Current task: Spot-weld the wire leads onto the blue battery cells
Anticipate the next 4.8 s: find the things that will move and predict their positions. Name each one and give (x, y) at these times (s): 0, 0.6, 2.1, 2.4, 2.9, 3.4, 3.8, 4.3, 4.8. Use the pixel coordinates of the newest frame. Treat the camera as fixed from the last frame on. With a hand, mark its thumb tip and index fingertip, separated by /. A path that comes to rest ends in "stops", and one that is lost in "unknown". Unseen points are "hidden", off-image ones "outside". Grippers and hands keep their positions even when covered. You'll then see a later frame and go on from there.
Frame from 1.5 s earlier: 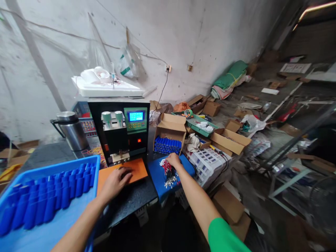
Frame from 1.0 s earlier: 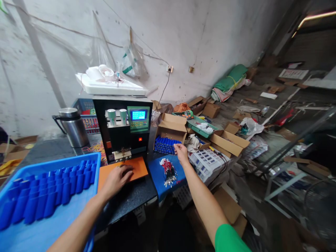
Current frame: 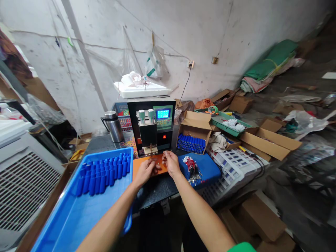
red and black wire lead: (160, 162) (157, 161) (160, 162) (159, 158) (158, 156) (155, 156) (155, 155) (155, 155) (156, 158)
blue battery cell: hidden hidden (140, 161) (152, 159) stops
left hand: (157, 160)/(159, 160) (157, 162)/(158, 164) (145, 163)/(141, 159) (157, 162)/(155, 162) (158, 162)/(157, 160) (157, 162)/(157, 161) (157, 162)/(157, 159) (158, 162)/(157, 160) (154, 163)/(154, 160)
right hand: (165, 151)/(164, 153) (159, 158)/(160, 160) (161, 158)/(161, 161) (161, 157)/(161, 159) (159, 154)/(158, 156) (156, 155)/(155, 157) (156, 155)/(155, 157) (155, 155)/(155, 156) (156, 158)/(158, 163)

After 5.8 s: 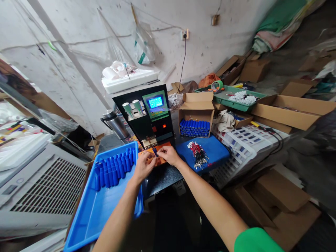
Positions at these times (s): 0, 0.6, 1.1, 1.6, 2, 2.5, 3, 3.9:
blue battery cell: (155, 151) (153, 154) (153, 152) (153, 151) (153, 152) (153, 151) (153, 151) (180, 121)
left hand: (156, 158)/(155, 158) (157, 155)/(157, 151) (157, 153)/(157, 152) (157, 154)/(157, 152) (157, 153)/(157, 151) (157, 154)/(156, 153) (157, 154)/(157, 153) (159, 154)/(159, 151)
right hand: (157, 152)/(158, 155) (161, 145)/(163, 149) (160, 145)/(162, 150) unknown

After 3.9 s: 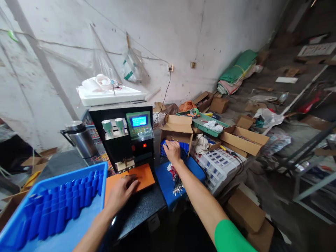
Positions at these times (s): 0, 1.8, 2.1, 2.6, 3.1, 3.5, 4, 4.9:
red and black wire lead: hidden (184, 154) (161, 163) (142, 177) (137, 183) (138, 184) (136, 183) (139, 175)
blue battery cell: hidden hidden hidden hidden hidden hidden (91, 198) (132, 178)
left hand: (138, 181)/(137, 177) (139, 178)/(139, 175) (140, 182)/(141, 179) (139, 182)/(140, 184) (135, 184)/(137, 187) (83, 211)/(98, 191) (97, 200)/(98, 187) (138, 181)/(137, 178)
right hand: (163, 146)/(163, 142) (183, 150)/(183, 151) (160, 156)/(161, 158) (143, 167)/(145, 169) (137, 179)/(139, 182) (138, 179)/(141, 183) (139, 177)/(140, 181) (140, 173)/(141, 176)

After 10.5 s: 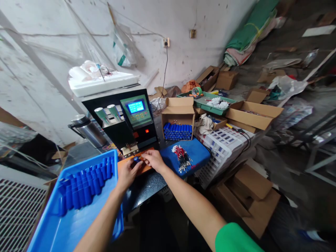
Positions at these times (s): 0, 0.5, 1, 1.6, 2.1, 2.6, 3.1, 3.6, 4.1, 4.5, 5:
blue battery cell: (136, 160) (137, 161) (136, 161) (136, 161) (136, 162) (135, 161) (135, 161) (135, 161) (136, 162) (165, 130) (167, 126)
right hand: (141, 154)/(145, 158) (139, 156)/(142, 160) (141, 152)/(145, 155) (137, 156)/(139, 160) (136, 157)/(138, 159) (136, 156)/(138, 159) (136, 156)/(138, 159) (137, 155)/(139, 159) (137, 163)/(139, 160) (163, 132)/(164, 128) (167, 129)/(168, 125)

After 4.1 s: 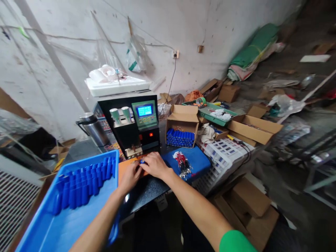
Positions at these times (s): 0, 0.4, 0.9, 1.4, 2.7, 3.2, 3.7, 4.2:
blue battery cell: (142, 162) (172, 134) (173, 131) hidden hidden hidden hidden hidden
red and black wire lead: hidden hidden hidden hidden (159, 156) (148, 165) (144, 170) (147, 168)
left hand: (145, 164)/(146, 162) (147, 164)/(147, 160) (147, 164)/(147, 161) (148, 163)/(148, 160) (149, 165)/(150, 163) (146, 165)/(148, 168) (135, 171)/(139, 171) (89, 197)/(75, 199)
right hand: (143, 163)/(144, 161) (170, 136)/(171, 132) (173, 133)/(174, 129) (182, 142)/(180, 141) (158, 152)/(160, 155) (147, 160)/(149, 161) (147, 164)/(149, 166) (148, 164)/(149, 167)

